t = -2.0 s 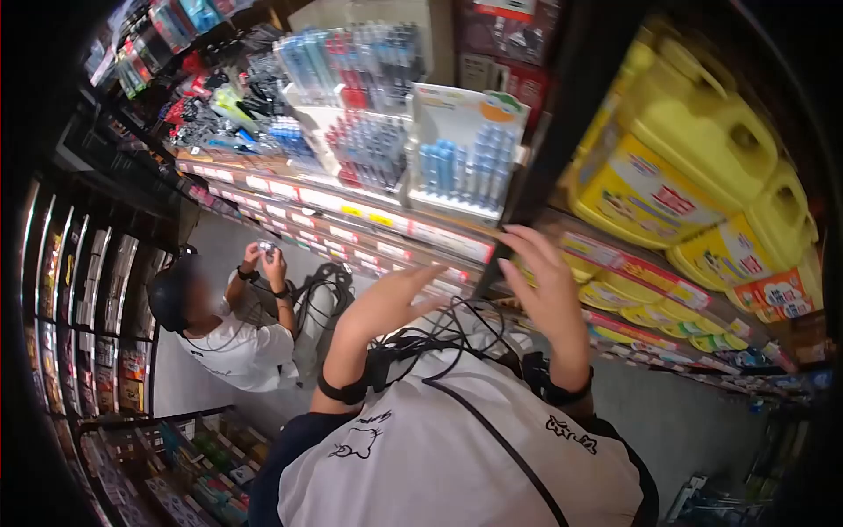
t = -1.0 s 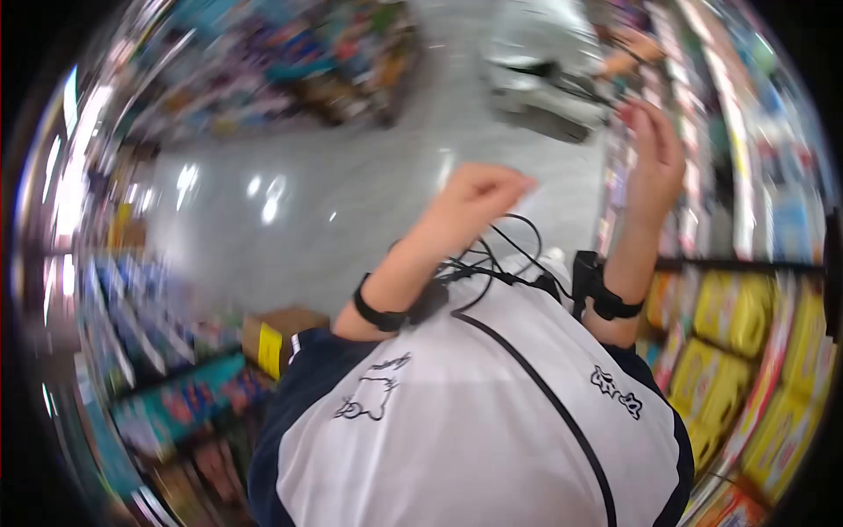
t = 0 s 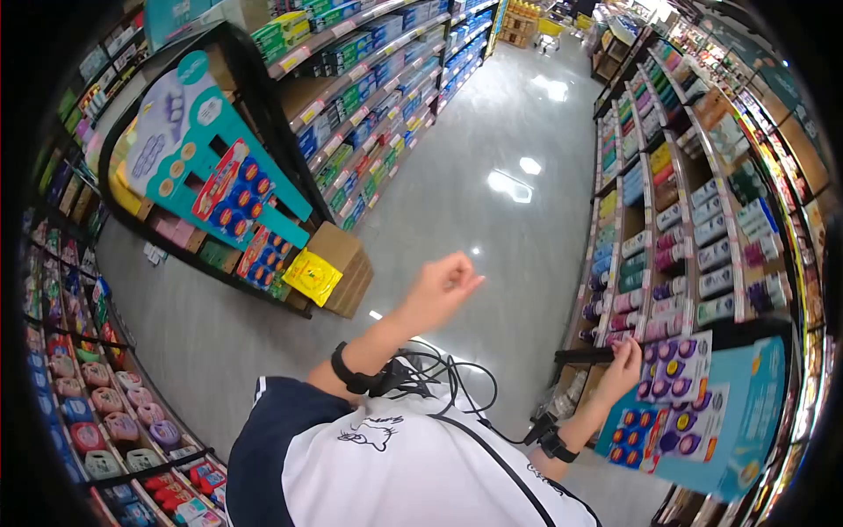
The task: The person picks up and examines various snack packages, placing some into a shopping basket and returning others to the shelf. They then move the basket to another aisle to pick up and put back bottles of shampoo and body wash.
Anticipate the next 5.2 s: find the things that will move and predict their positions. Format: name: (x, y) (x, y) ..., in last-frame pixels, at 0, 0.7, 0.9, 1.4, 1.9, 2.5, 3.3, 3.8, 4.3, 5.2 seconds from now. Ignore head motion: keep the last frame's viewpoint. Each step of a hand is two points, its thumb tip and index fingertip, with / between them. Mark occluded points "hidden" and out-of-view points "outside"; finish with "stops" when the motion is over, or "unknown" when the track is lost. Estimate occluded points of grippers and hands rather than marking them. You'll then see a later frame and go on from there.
left hand: (483, 280)/(462, 285) (582, 79)/(576, 76) (597, 74)/(592, 70) (564, 21)/(563, 22) (582, 13)/(580, 12) (569, 14)/(566, 14) (567, 1)/(566, 0) outside/(554, 1) (558, 18)/(557, 19) (549, 33)/(548, 33)
right hand: (628, 344)/(626, 337) (654, 147)/(653, 148) (659, 149)/(659, 151) (612, 54)/(612, 54) (622, 50)/(622, 52) (579, 25)/(579, 25) (591, 19)/(592, 20) (576, 16)/(575, 16) (566, 18)/(566, 19) (546, 31)/(543, 31)

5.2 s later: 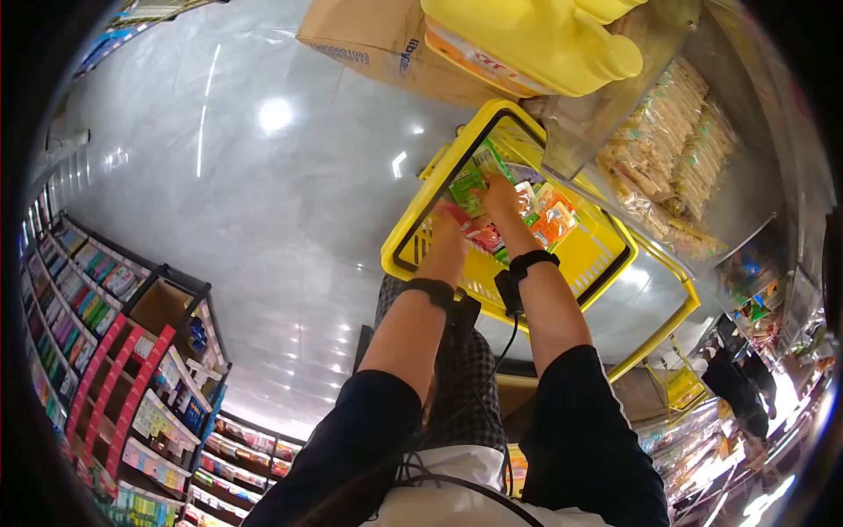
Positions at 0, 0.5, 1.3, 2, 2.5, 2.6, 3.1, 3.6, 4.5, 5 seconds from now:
bunch of green, pink and orange snack packets: (472, 200) (500, 204) (462, 228) (690, 512) (719, 500) (720, 499) (742, 467) (770, 437) (802, 408) hidden
right hand: (472, 190)/(486, 174) (512, 206)/(521, 199) (474, 243)/(471, 237) outside (708, 517)/(721, 505) (710, 518)/(721, 506) (735, 478)/(737, 472) (766, 443)/(764, 444) (799, 408)/(801, 406) unknown

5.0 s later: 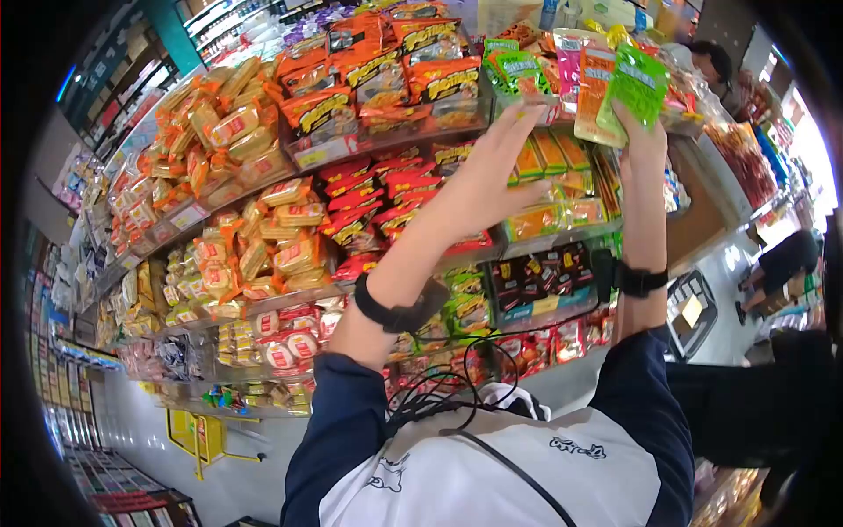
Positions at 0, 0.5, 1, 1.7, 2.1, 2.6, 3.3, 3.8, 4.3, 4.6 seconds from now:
bunch of green, pink and orange snack packets: (614, 90) (530, 31) (570, 62) (580, 82) (580, 82) hidden hidden hidden hidden hidden
left hand: (547, 185)/(543, 109) (544, 103)/(528, 59) (550, 106)/(544, 70) (565, 209)/(560, 172) (336, 373)/(323, 360) (206, 396)/(205, 384) (177, 493)/(175, 490) (172, 458)/(172, 455) (179, 442)/(182, 441) (195, 433)/(201, 434)
right hand: (615, 102)/(618, 93) (521, 32)/(521, 30) (570, 59)/(570, 57) (609, 67)/(607, 53) (536, 273)/(529, 277) (366, 336)/(364, 335) (186, 436)/(186, 432) (168, 405)/(171, 402) (182, 431)/(185, 429) (203, 431)/(206, 426)

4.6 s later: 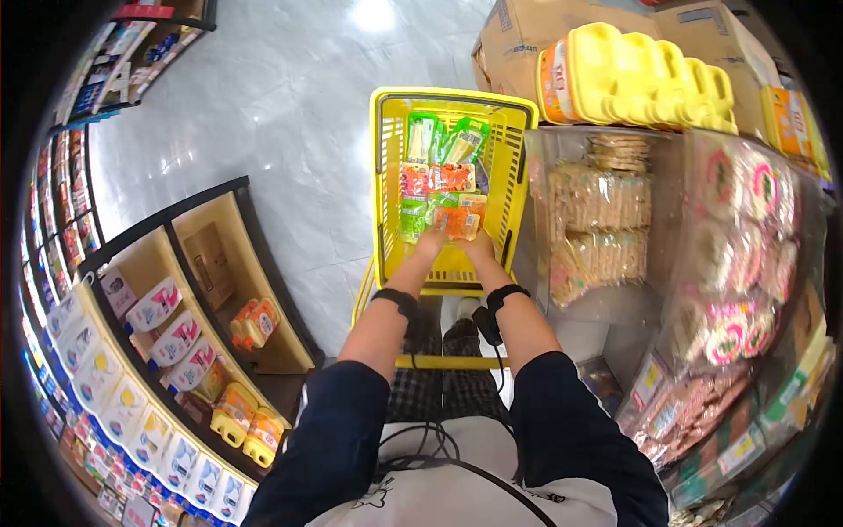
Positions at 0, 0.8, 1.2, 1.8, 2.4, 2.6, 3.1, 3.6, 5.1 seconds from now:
bunch of orange snack packets: (457, 223) (444, 207) (439, 175) (436, 223) (432, 216) (592, 504) outside outside outside
left hand: (447, 232)/(442, 224) (434, 214)/(427, 204) (432, 179)/(432, 177) (437, 228)/(439, 223) (417, 236)/(413, 182) outside/(615, 496) outside outside outside
right hand: (453, 239)/(465, 230) (442, 213)/(449, 215) (443, 174)/(453, 166) (440, 230)/(444, 221) (444, 250)/(459, 215) (579, 519)/(616, 487) outside outside outside

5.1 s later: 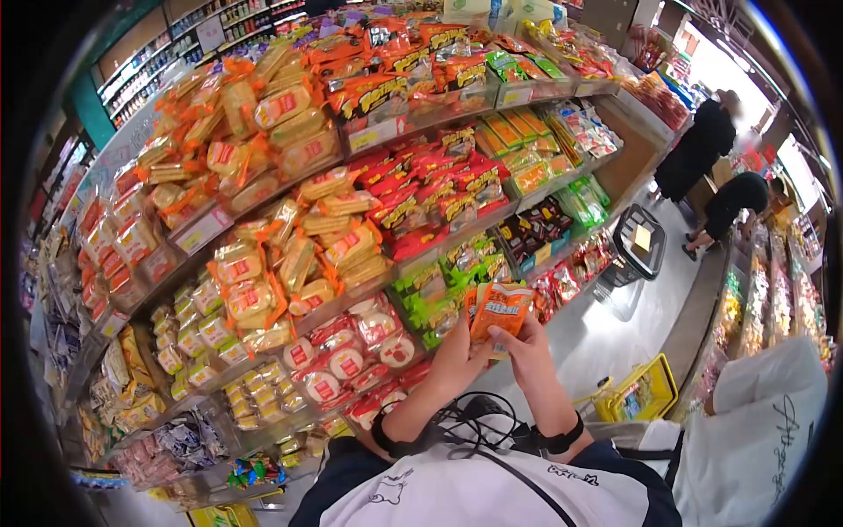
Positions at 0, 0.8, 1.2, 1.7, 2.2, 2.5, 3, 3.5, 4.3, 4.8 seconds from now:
bunch of orange snack packets: (499, 312) (540, 54) (547, 33) (525, 13) hidden hidden hidden hidden hidden hidden
left hand: (497, 342)/(480, 315) (538, 230)/(528, 207) (522, 234)/(509, 216) (509, 254)/(497, 241) (514, 258)/(502, 245) (501, 272)/(485, 262) (368, 434)/(358, 426) outside outside outside
right hand: (493, 332)/(499, 302) (541, 45)/(538, 40) (545, 29)/(546, 26) (523, 19)/(531, 16) (527, 28)/(533, 20) (611, 74)/(606, 68) (480, 385)/(463, 383) outside outside/(186, 525) outside/(191, 525)

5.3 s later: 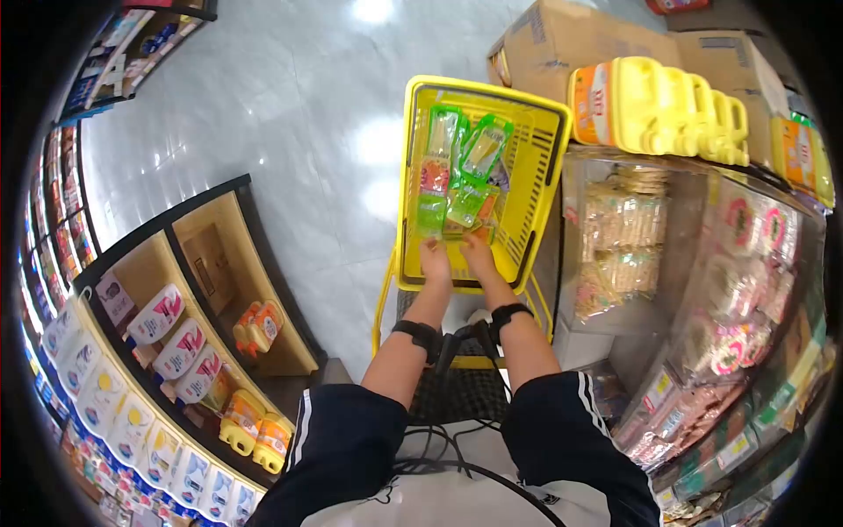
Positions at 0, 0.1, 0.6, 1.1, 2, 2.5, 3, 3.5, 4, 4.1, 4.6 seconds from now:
bunch of green and pink snack packets: (431, 211) (431, 211) (432, 207) (457, 226) (465, 180) (471, 213) (473, 214) (456, 235) (474, 264) (502, 318) outside
left hand: (439, 243)/(433, 237) (432, 236)/(425, 230) (428, 221)/(417, 217) (435, 192)/(431, 195) (441, 220)/(432, 217) (453, 229)/(450, 214) (465, 219)/(457, 212) (455, 249)/(451, 243) (468, 289)/(462, 266) (487, 337)/(479, 310) outside
right hand: (458, 244)/(462, 232) (450, 228)/(453, 218) (438, 218)/(444, 217) (471, 237)/(473, 235) (478, 180)/(502, 173) (474, 228)/(480, 222) (469, 229)/(476, 227) (460, 253)/(472, 238) (486, 299)/(489, 286) (509, 352)/(516, 342) outside

